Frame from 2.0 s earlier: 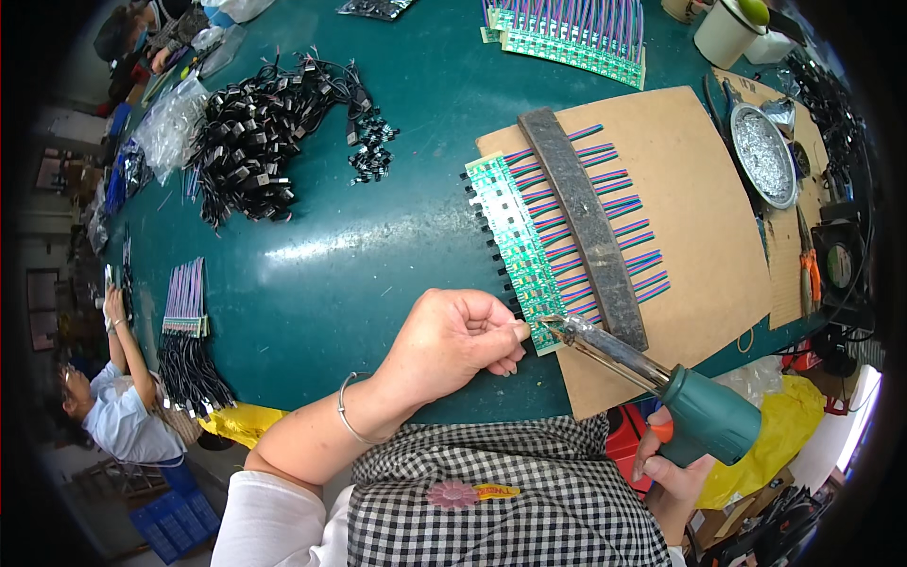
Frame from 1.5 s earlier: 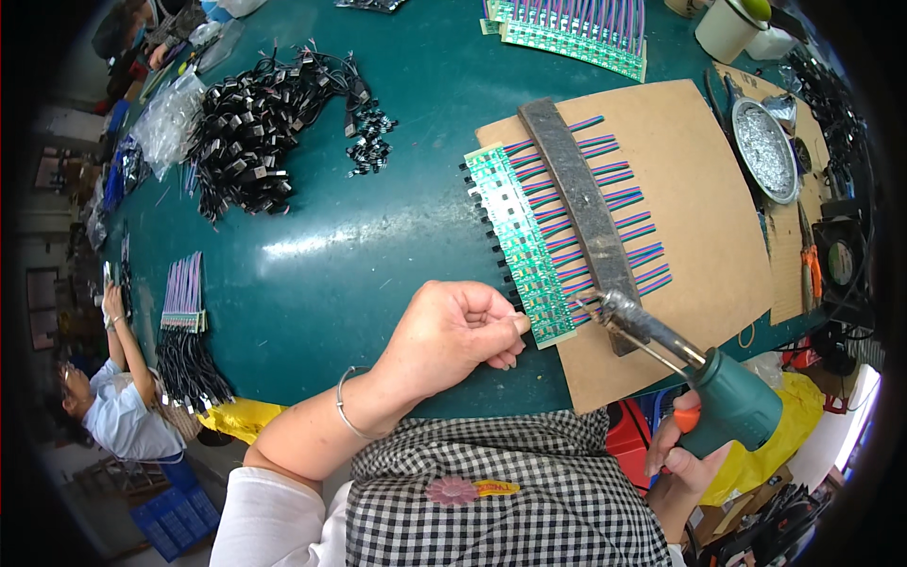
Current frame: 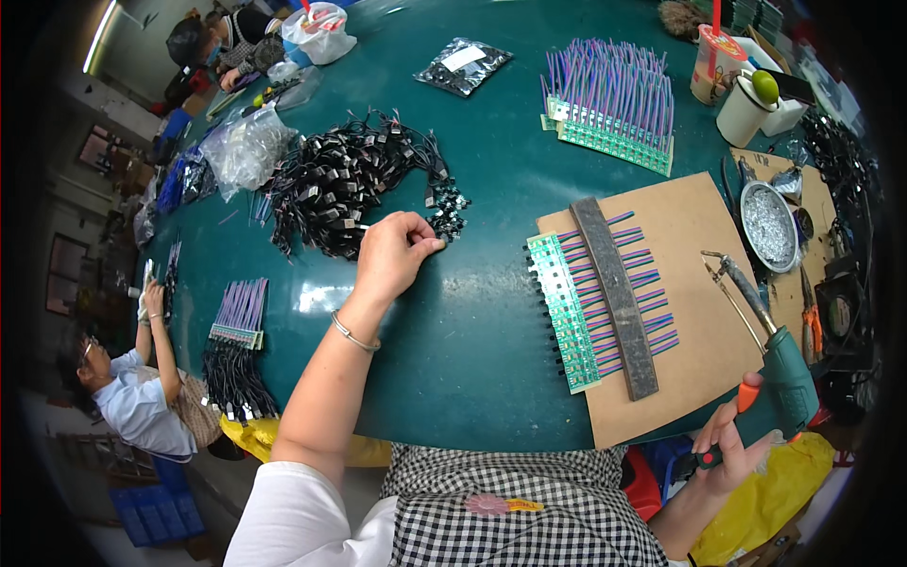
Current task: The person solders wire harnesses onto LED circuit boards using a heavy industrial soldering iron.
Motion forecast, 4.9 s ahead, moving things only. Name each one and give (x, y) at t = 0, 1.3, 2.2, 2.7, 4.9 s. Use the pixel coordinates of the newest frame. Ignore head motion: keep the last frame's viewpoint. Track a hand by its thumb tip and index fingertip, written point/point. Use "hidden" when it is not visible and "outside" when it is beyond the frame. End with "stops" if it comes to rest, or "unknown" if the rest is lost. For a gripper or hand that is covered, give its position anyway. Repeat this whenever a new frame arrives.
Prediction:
green soldering gun: (784, 371) (708, 378) (663, 373) (715, 416) (706, 455)
tiny black electronic component: (445, 241) (520, 350) (590, 451) (559, 387) (565, 389)
left hand: (432, 241)/(423, 234) (510, 334)/(501, 325) (583, 459)/(581, 445) (556, 385)/(555, 391) (559, 382)/(557, 392)
right hand: (731, 421)/(753, 373) (641, 450)/(679, 383) (599, 458)/(632, 390) (654, 468)/(684, 410) (658, 501)/(675, 459)

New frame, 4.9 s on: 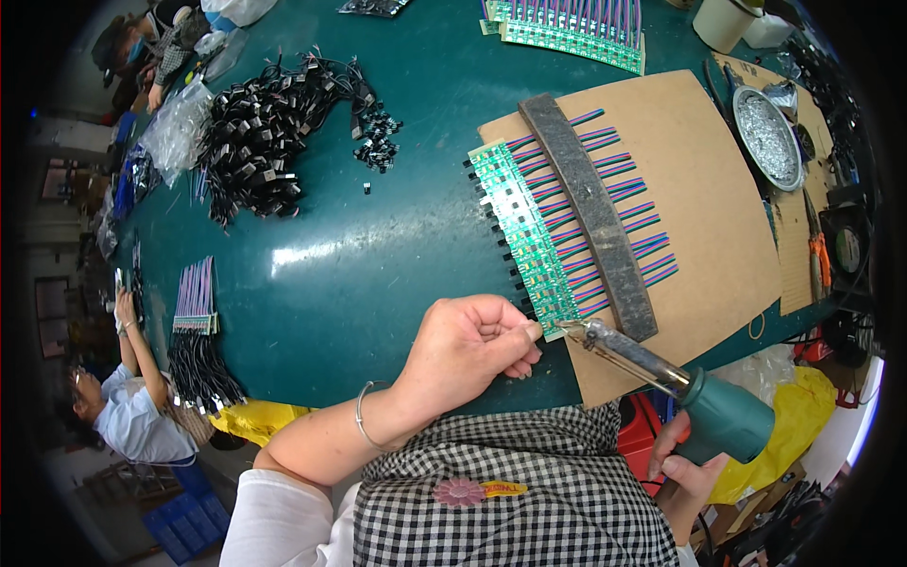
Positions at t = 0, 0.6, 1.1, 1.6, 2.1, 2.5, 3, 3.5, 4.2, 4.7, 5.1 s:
green soldering gun: (716, 407) (722, 404) (764, 367) (856, 311) (847, 247) hidden (753, 176) (745, 197) (757, 208) (769, 217) (760, 209)
large bundle of black USB cables: (259, 142) (259, 142) (259, 142) (259, 142) (259, 142) (259, 142) (264, 145) (275, 146) (283, 147) (272, 148) (285, 161)
left hand: (532, 327)/(531, 339) (532, 327)/(531, 340) (530, 324)/(529, 337) (518, 326)/(519, 338) (458, 288)/(464, 292) (199, 184)/(187, 174) (275, 117)/(240, 106) (244, 102)/(254, 104) (295, 131)/(293, 116) (300, 212)/(237, 149) (283, 216)/(221, 156)
right hand: (664, 462)/(680, 410) (675, 458)/(688, 405) (710, 440)/(718, 372) (824, 348)/(830, 290) (804, 294)/(823, 259) (826, 256)/(842, 175) (714, 271)/(737, 190) (705, 293)/(733, 211) (716, 297)/(741, 220) (723, 304)/(741, 232) (718, 297)/(734, 226)

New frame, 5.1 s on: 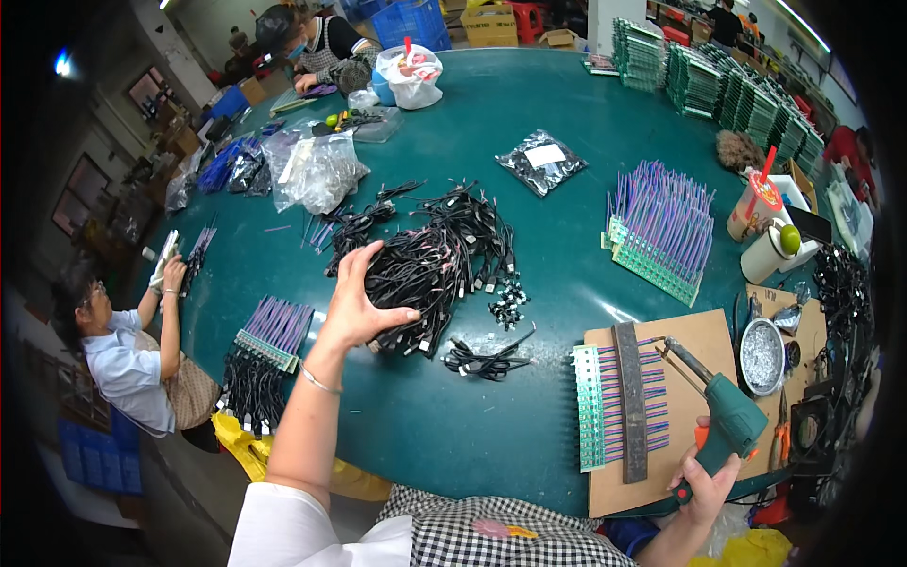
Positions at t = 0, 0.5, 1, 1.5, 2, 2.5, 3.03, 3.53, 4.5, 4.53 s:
green soldering gun: (731, 411) (727, 416) (721, 420) (700, 422) (719, 392) (649, 368) (643, 387) (652, 390) (660, 380) (659, 381)
large bundle of black USB cables: (422, 272) (425, 270) (418, 249) stops
coiled black USB cable: hidden hidden hidden (504, 322) (494, 320) (548, 411) (555, 435) (552, 430) stops
left hand: (413, 320)/(379, 243) (400, 307)/(381, 224) (410, 309)/(421, 260) (509, 318)/(496, 314) (497, 308)/(493, 312) (577, 409)/(571, 414) (584, 442)/(583, 434) (580, 433)/(579, 435) stops
right hand: (690, 459)/(713, 419) (687, 463)/(716, 422) (674, 471)/(709, 425) (649, 476)/(685, 426) (668, 447)/(700, 396) (591, 428)/(611, 391) (601, 436)/(614, 423) (604, 438)/(624, 402) (602, 439)/(630, 392) (602, 440)/(630, 392)

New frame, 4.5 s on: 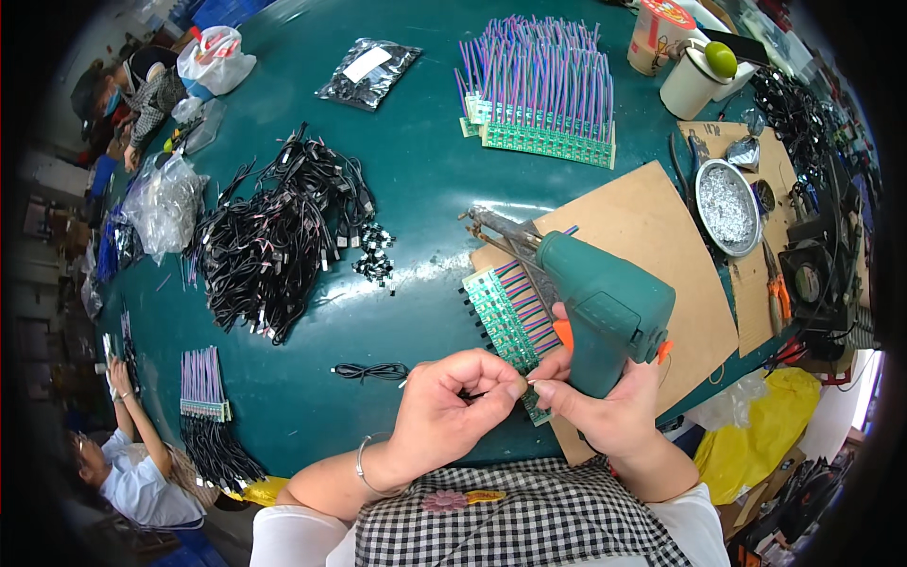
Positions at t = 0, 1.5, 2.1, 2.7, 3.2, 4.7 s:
green soldering gun: (595, 291) (636, 330) (667, 325) (643, 339) (673, 322) (677, 304)
coiled black USB cable: (471, 395) (446, 292) (446, 293) (448, 289) (449, 290) (402, 269)
left hand: (514, 387)/(514, 388) (464, 285)/(459, 291) (463, 284)/(456, 289) (471, 286)/(458, 287) (472, 285)/(459, 288) (419, 324)/(422, 323)
right hand: (541, 393)/(559, 316) (609, 403)/(618, 359) (634, 402)/(648, 337) (617, 413)/(629, 361) (636, 402)/(650, 338) (624, 400)/(645, 319)

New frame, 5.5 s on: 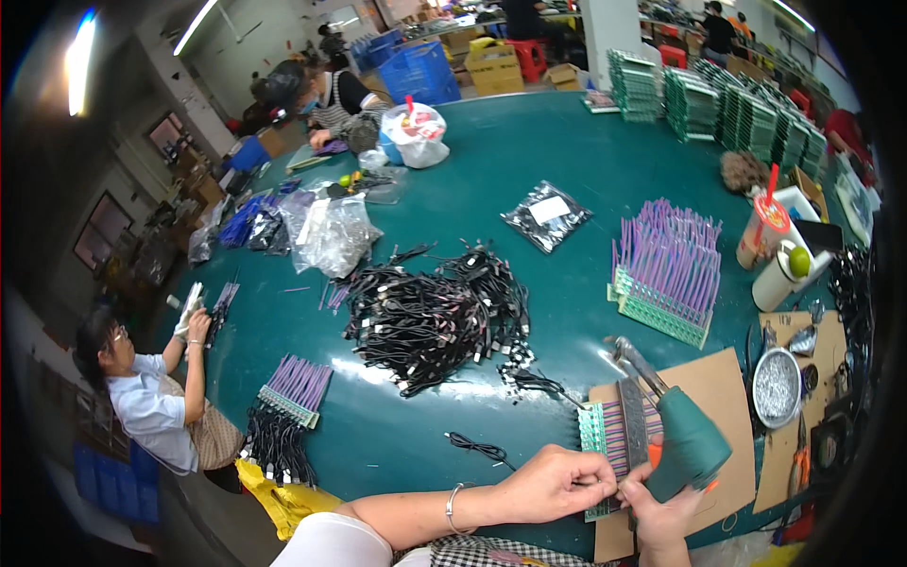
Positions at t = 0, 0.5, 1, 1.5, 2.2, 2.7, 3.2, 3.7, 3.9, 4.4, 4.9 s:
green soldering gun: (686, 430) (694, 419) (685, 420) (675, 424) (703, 455) (682, 468) (710, 457) (702, 472) (697, 475) (682, 478) (707, 468)
coiled black USB cable: (581, 481) (586, 476) (574, 482) (573, 482) (559, 415) stops
left hand: (606, 486)/(605, 486) (610, 480)/(610, 477) (601, 476)/(601, 474) (601, 475)/(598, 475) (576, 412)/(567, 415) (571, 411)/(566, 416) (572, 411)/(565, 416) (577, 414)/(569, 412) stops
right hand: (628, 479)/(661, 446) (626, 479)/(674, 430) (623, 473)/(643, 447) (615, 481)/(644, 444) (656, 507)/(678, 467) (650, 514)/(666, 484) (671, 507)/(691, 469) (664, 521)/(686, 480) (659, 524)/(681, 484) (647, 523)/(663, 494) (667, 516)/(690, 475)

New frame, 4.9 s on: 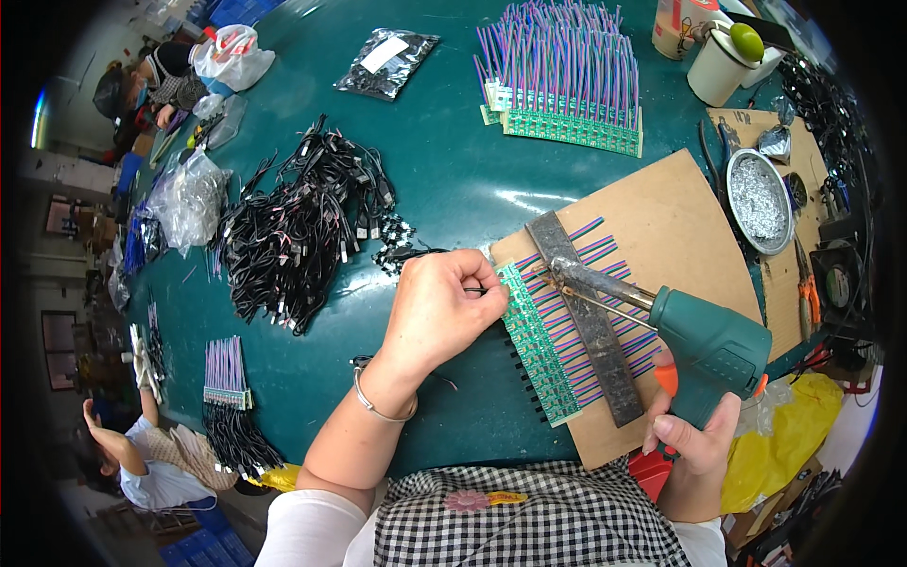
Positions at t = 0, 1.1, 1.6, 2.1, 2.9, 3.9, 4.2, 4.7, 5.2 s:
green soldering gun: (701, 337) (685, 338) (624, 330) (634, 326) (679, 353) (701, 349) (695, 360) (681, 364) (710, 351)
coiled black USB cable: (473, 291) (438, 298) stops
coiled black USB cable: (363, 361) (435, 403) (499, 428) (496, 419) (479, 308) (480, 308) stops
left hand: (499, 290)/(486, 293) (475, 398)/(472, 392) (537, 419)/(536, 417) (541, 403)/(538, 403) (499, 299)/(493, 300) (499, 297)/(493, 303) (503, 302)/(494, 305) stops
right hand: (660, 417)/(679, 347) (635, 429)/(658, 357) (566, 424)/(577, 398) (567, 410)/(589, 350) (639, 428)/(662, 373) (657, 426)/(680, 359) (653, 433)/(672, 371) (640, 433)/(656, 390) (661, 426)/(688, 358)

